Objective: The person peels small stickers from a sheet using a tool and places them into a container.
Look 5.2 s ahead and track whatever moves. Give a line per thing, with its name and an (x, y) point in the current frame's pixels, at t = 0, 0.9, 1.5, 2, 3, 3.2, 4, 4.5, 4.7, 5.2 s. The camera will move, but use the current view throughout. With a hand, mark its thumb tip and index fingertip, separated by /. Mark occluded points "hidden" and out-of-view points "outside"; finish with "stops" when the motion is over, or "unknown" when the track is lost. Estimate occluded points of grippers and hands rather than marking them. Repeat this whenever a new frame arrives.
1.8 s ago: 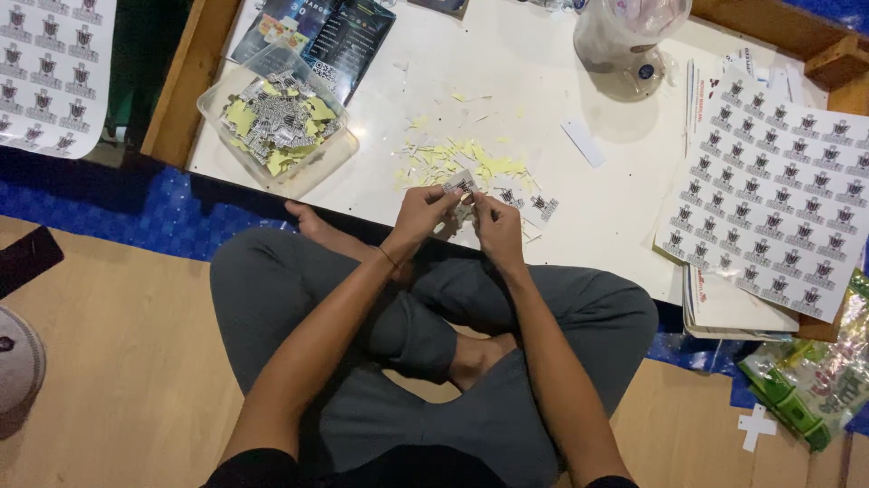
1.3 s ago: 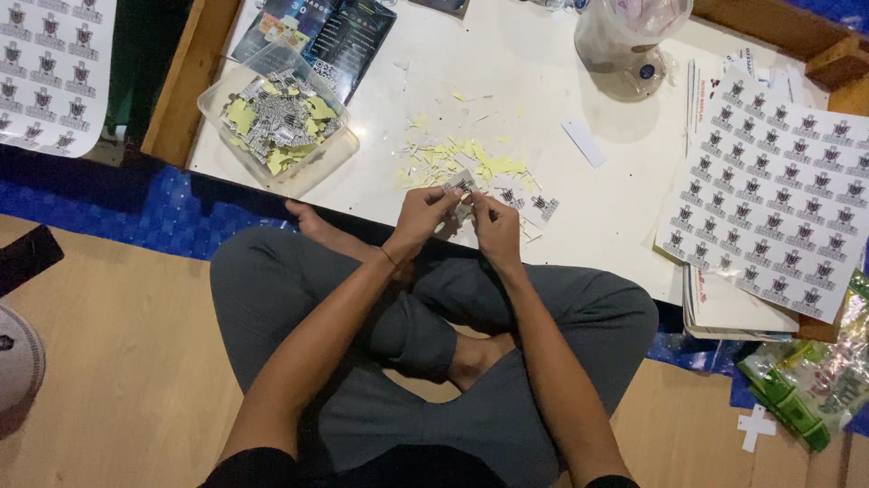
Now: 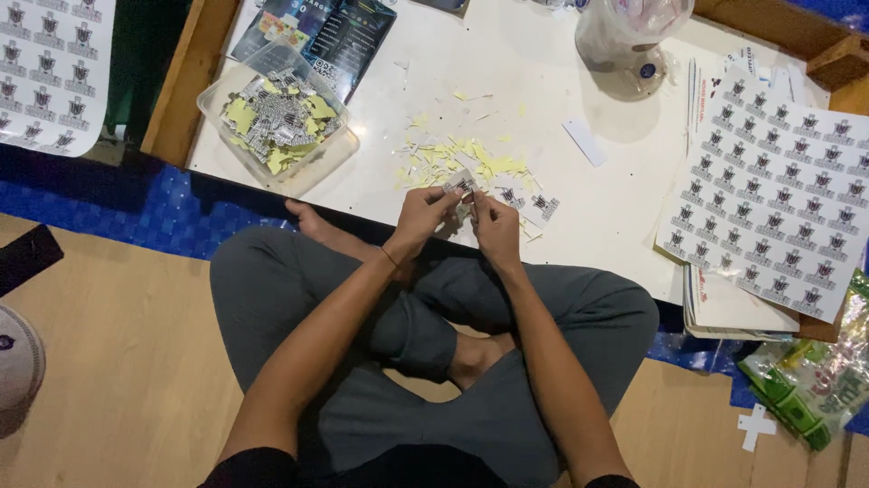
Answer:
left hand: (461, 189)/(453, 209) (460, 192)/(454, 211) (468, 198)/(460, 208) (466, 187)/(463, 198) (463, 190)/(461, 201) (464, 188)/(462, 199) (466, 187)/(464, 185) stops
right hand: (482, 191)/(467, 208) (479, 190)/(465, 207) (475, 194)/(476, 200) (479, 192)/(472, 203) (471, 193)/(473, 228) (466, 195)/(465, 216) (478, 188)/(469, 203) (474, 190)/(464, 211) (474, 189)/(471, 222) (472, 188)/(472, 225)

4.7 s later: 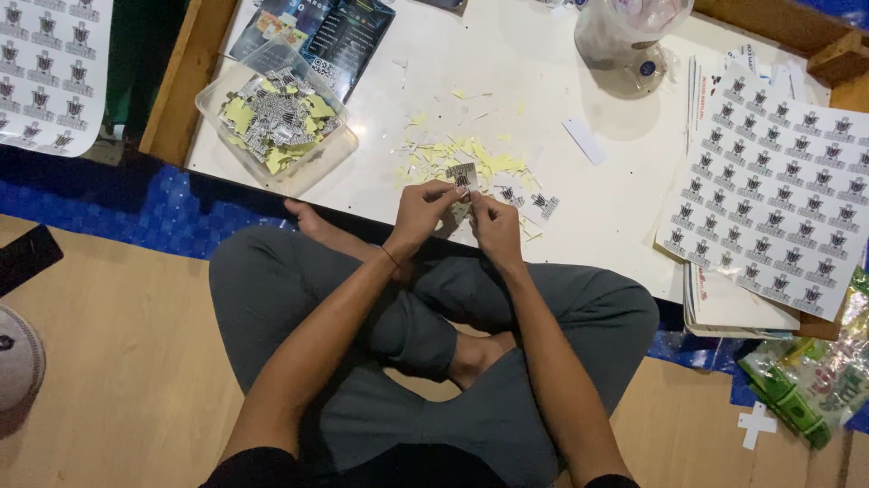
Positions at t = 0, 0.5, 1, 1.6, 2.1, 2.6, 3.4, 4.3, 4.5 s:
small thin dark blade tool: (471, 195) (471, 197) (479, 194) (488, 195) (470, 200) (469, 199) (470, 199) (489, 195) (475, 195)
right hand: (474, 189)/(471, 222) (472, 188)/(471, 225) (483, 184)/(474, 216) (478, 191)/(472, 198) (471, 197)/(467, 219) (472, 196)/(474, 225) (470, 193)/(477, 227) (475, 192)/(475, 200) (482, 191)/(471, 212)

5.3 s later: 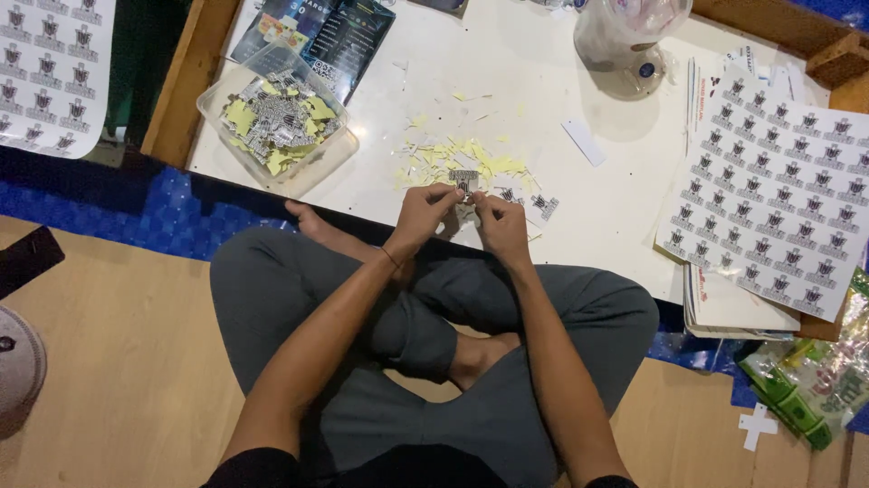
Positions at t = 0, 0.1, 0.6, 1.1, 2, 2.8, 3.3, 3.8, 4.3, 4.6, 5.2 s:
small thin dark blade tool: (472, 198) (473, 198) (474, 199) (470, 197) (468, 198) (469, 199) (470, 199) (470, 199) (484, 197) (489, 193) (472, 198)
left hand: (462, 189)/(465, 196) (462, 189)/(464, 197) (465, 196)/(462, 167) (458, 186)/(454, 198) (460, 187)/(456, 204) (457, 193)/(458, 201) (460, 193)/(458, 204) (462, 196)/(459, 208) (457, 194)/(453, 196) (469, 190)/(466, 194) (466, 188)/(465, 197)
right hand: (475, 192)/(482, 229) (475, 191)/(482, 229) (476, 193)/(476, 225) (479, 194)/(473, 223) (473, 195)/(472, 224) (475, 194)/(468, 220) (477, 194)/(467, 221) (476, 196)/(463, 218) (474, 190)/(473, 192) (478, 195)/(477, 203) (473, 195)/(468, 221)

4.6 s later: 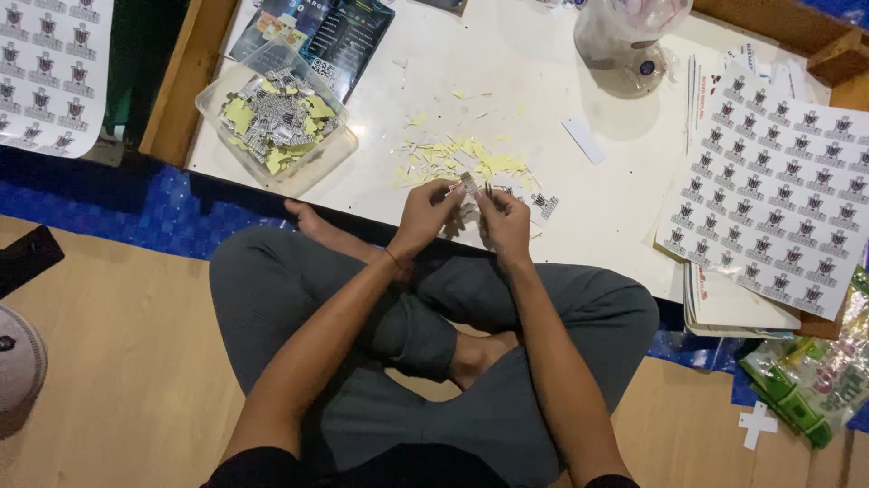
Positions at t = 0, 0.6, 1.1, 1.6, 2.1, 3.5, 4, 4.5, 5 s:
small black-and-white logo sticker: (467, 184) (462, 180) (463, 181) (464, 182) (460, 185) (467, 204) (469, 206) (469, 207) (468, 213)
small thin dark blade tool: (489, 192) (471, 197) (472, 197) (473, 197) (481, 196) (472, 190) (473, 189) (473, 191) (470, 198)
right hand: (477, 194)/(476, 202) (473, 194)/(468, 220) (475, 194)/(466, 209) (474, 196)/(465, 206) (469, 197)/(470, 196) (476, 194)/(461, 191) (478, 190)/(459, 181) (482, 191)/(463, 183) (480, 198)/(464, 193)

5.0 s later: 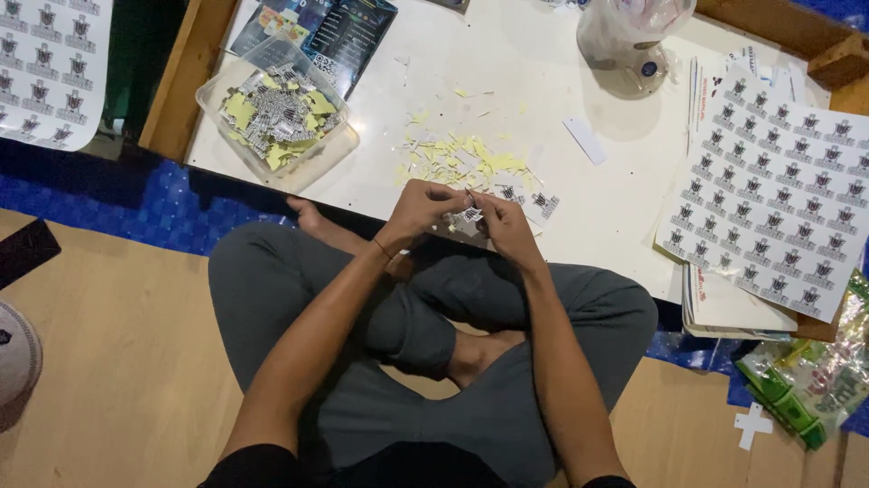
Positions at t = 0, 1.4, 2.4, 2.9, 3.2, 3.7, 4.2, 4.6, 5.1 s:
small black-and-white logo sticker: (470, 213) (469, 215) (475, 197) (474, 188) (477, 189) (476, 182) (469, 175) stops
small thin dark blade tool: (471, 198) (471, 200) (495, 194) (502, 190) (506, 190) (487, 196) (494, 192) (470, 191) (468, 193)
left hand: (470, 200)/(468, 196) (470, 203)/(468, 198) (465, 185)/(465, 186) (464, 190)/(465, 186) (471, 198)/(472, 190) (473, 191)/(468, 189) (468, 184)/(468, 185) stops
right hand: (481, 198)/(466, 192) (480, 200)/(465, 194) (481, 194)/(481, 197) (485, 188)/(487, 190) (488, 188)/(490, 189) (469, 196)/(475, 194) (485, 183)/(477, 195) (477, 191)/(462, 206) (475, 192)/(463, 218)

